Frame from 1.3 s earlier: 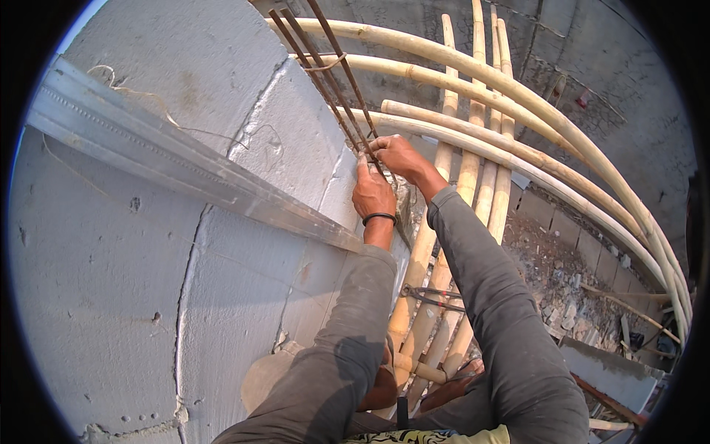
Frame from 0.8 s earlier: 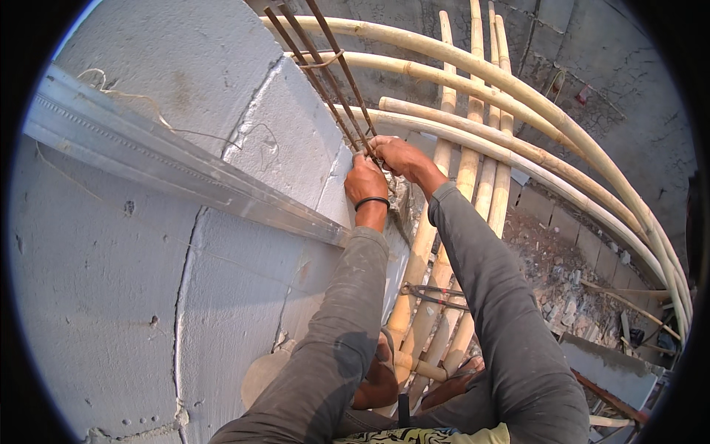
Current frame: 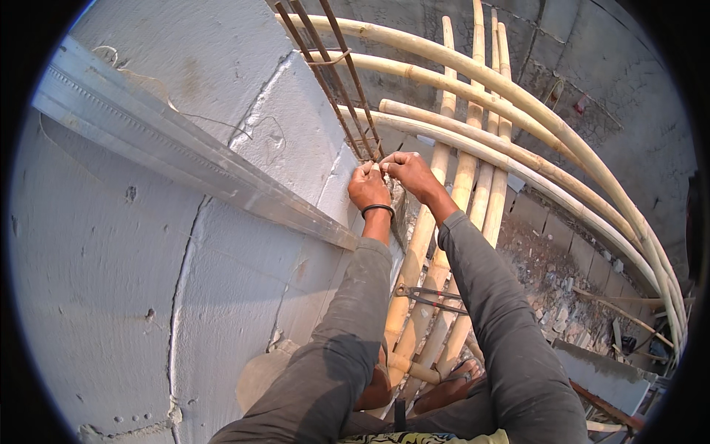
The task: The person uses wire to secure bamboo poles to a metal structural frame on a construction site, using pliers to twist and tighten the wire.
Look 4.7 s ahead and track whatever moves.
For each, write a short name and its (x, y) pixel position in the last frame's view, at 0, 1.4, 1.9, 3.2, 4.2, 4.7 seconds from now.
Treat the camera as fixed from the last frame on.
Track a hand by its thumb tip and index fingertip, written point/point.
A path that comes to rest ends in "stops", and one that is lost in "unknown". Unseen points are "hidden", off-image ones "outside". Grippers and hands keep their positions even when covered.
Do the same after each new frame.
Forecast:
metal pliers: (427, 296) (427, 296) hidden (433, 287) (403, 202) (395, 210)
left hand: (373, 163)/(373, 162) (380, 170)/(371, 164) (467, 165)/(453, 145) (390, 171)/(392, 170) (388, 192)/(389, 192) (385, 171)/(396, 170)
right hand: (382, 163)/(382, 165) (384, 169)/(386, 164) (380, 165)/(382, 169) (444, 294)/(442, 285) (404, 207)/(414, 207) (393, 200)/(391, 207)

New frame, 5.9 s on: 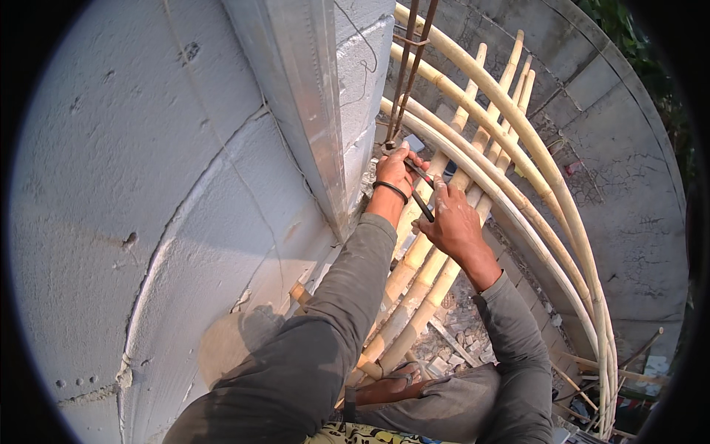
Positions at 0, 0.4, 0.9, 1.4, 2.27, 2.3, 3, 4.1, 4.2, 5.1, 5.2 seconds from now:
metal pliers: (416, 183) (431, 151) (415, 194) (437, 181) (408, 196) (406, 196) (413, 194) (406, 192) (407, 196) (396, 194) (396, 193)
thin tie wire: (392, 147) (397, 145) (395, 153) (395, 151) (389, 152) (389, 151) (394, 150) (390, 152) (390, 152) (376, 153) (378, 153)
left hand: (407, 144)/(411, 154) (414, 136)/(414, 136) (423, 162)/(419, 174) (428, 150)/(421, 161) (417, 162)/(405, 168) (416, 161)/(406, 168) (420, 161)/(415, 171) (416, 170)/(413, 169) (415, 168)/(414, 171) (397, 167)/(387, 170) (401, 169)/(389, 170)
right hand: (426, 211)/(443, 181) (471, 163)/(455, 144) (420, 225)/(406, 208) (434, 193)/(437, 205) (410, 226)/(409, 222) (408, 226)/(405, 223) (419, 224)/(420, 221) (410, 218)/(412, 217) (407, 221)/(399, 230) (400, 225)/(407, 212) (395, 218)/(399, 219)

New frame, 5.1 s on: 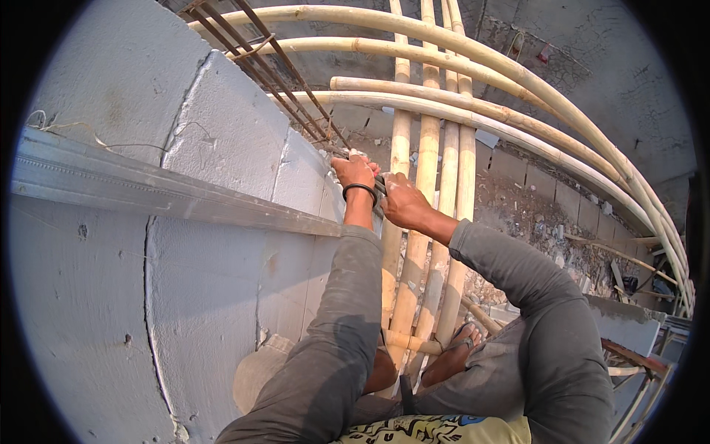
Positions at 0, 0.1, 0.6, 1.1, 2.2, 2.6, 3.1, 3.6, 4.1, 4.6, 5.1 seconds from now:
metal pliers: (368, 174) (368, 173) (367, 169) (367, 159) (371, 179) (372, 183) (365, 184) (373, 184) (367, 183) (371, 184) (377, 181)
thin tie wire: (331, 148) (330, 147) (332, 141) (336, 140) (338, 145) (336, 148) (330, 147) (334, 145) (336, 142) (343, 142) (346, 151)
left hand: (356, 149)/(350, 157) (360, 149)/(350, 156) (363, 146)/(359, 148) (355, 141)/(366, 135) (363, 145)/(362, 154) (360, 148)/(356, 154) (365, 146)/(360, 153) (362, 148)/(358, 156) (364, 149)/(369, 154) (358, 147)/(369, 149) (369, 144)/(369, 151)
right hand: (386, 201)/(388, 186) (377, 197)/(382, 196) (384, 202)/(389, 180) (399, 181)/(401, 159) (381, 202)/(388, 204) (387, 197)/(392, 181) (380, 199)/(382, 190) (380, 197)/(386, 198) (376, 197)/(383, 212) (372, 195)/(380, 202) (381, 199)/(391, 204)

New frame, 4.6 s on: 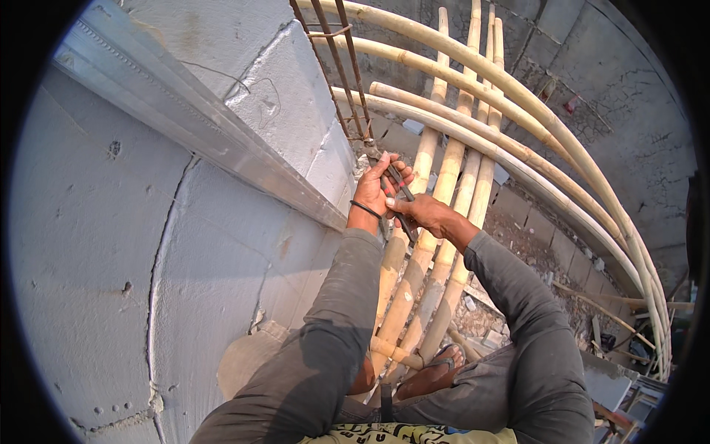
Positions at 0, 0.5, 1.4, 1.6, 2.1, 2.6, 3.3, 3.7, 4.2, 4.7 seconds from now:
metal pliers: (396, 191) (400, 189) (438, 234) (427, 232) (413, 256) (420, 265) stops
thin tie wire: (369, 145) (370, 155) (415, 207) (391, 201) (395, 163) (434, 153) (444, 117) (401, 70) (333, 31) (341, 26)
left hand: (383, 153)/(392, 158) (394, 153)/(392, 160) (414, 211)/(405, 219) (391, 192)/(389, 201) (393, 160)/(399, 169) (427, 152)/(434, 163) (435, 108)/(440, 110) (374, 67)/(369, 74) (311, 43)/(325, 50) (311, 46)/(322, 50)
right hand: (388, 202)/(392, 210) (395, 208)/(402, 215) (441, 242)/(436, 251) (438, 250)/(440, 254) (435, 269)/(430, 248) (440, 149)/(423, 159) (448, 124)/(438, 138) (421, 68)/(419, 79) (339, 19)/(334, 32) (350, 5)/(340, 14)

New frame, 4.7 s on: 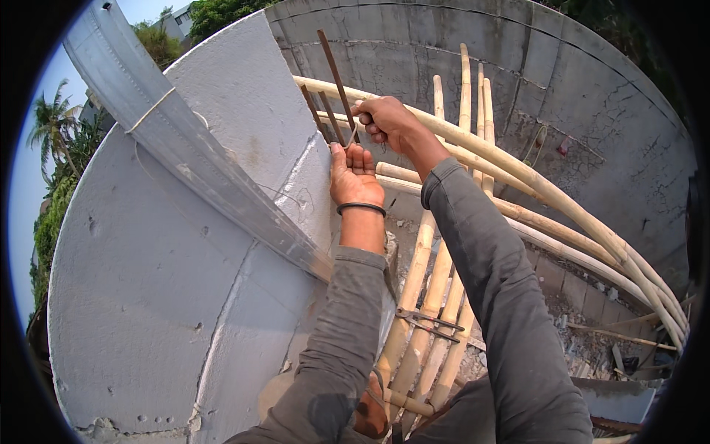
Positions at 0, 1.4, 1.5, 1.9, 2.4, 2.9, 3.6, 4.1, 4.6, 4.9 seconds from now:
thin tie wire: (354, 125) (396, 178) (393, 171) (353, 154) (353, 148) (360, 150) (350, 146) (344, 142) (342, 142) (351, 131)
left hand: (332, 144)/(341, 147) (385, 170)/(395, 179) (376, 168)/(386, 173) (352, 175)/(342, 168) (341, 167)/(349, 167) (337, 162)/(344, 162) (357, 158)/(353, 168) (352, 152)/(351, 161) (337, 146)/(342, 139) (346, 136)/(354, 136)
right hand: (360, 107)/(353, 114) (418, 178)/(412, 172) (412, 173)/(406, 166) (372, 151)/(370, 145) (368, 139)/(365, 139) (372, 141)/(373, 143) (353, 152)/(356, 136) (348, 145)/(346, 141) (349, 130)/(350, 134) (358, 133)/(354, 132)

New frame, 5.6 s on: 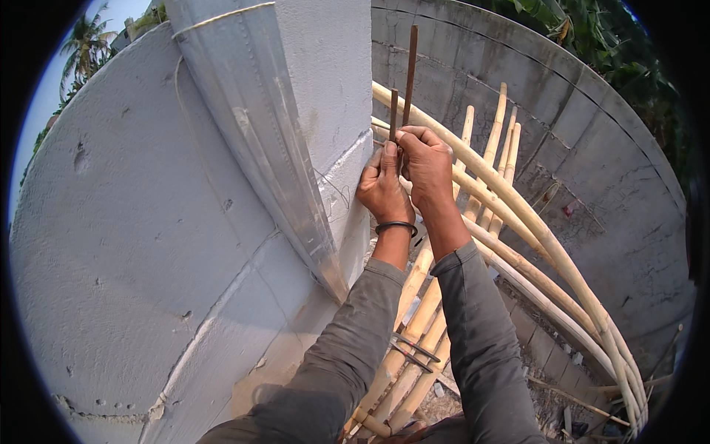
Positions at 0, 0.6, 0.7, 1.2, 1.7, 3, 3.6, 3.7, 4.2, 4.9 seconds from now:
left hand: (387, 144)/(392, 142) (388, 151)/(389, 144) (390, 154)/(387, 146) (386, 171)/(382, 149) (375, 150)/(382, 138) (367, 170)/(388, 151) (378, 150)/(382, 151) (377, 149)/(383, 149) (376, 149)/(387, 151) (380, 143)/(387, 136)
right hand: (401, 132)/(397, 135) (397, 135)/(393, 131) (398, 139)/(393, 133) (403, 159)/(392, 144) (402, 148)/(396, 149) (405, 158)/(404, 154) (405, 156)/(406, 159) (405, 155)/(405, 158) (407, 161)/(407, 163) (410, 166)/(411, 164)

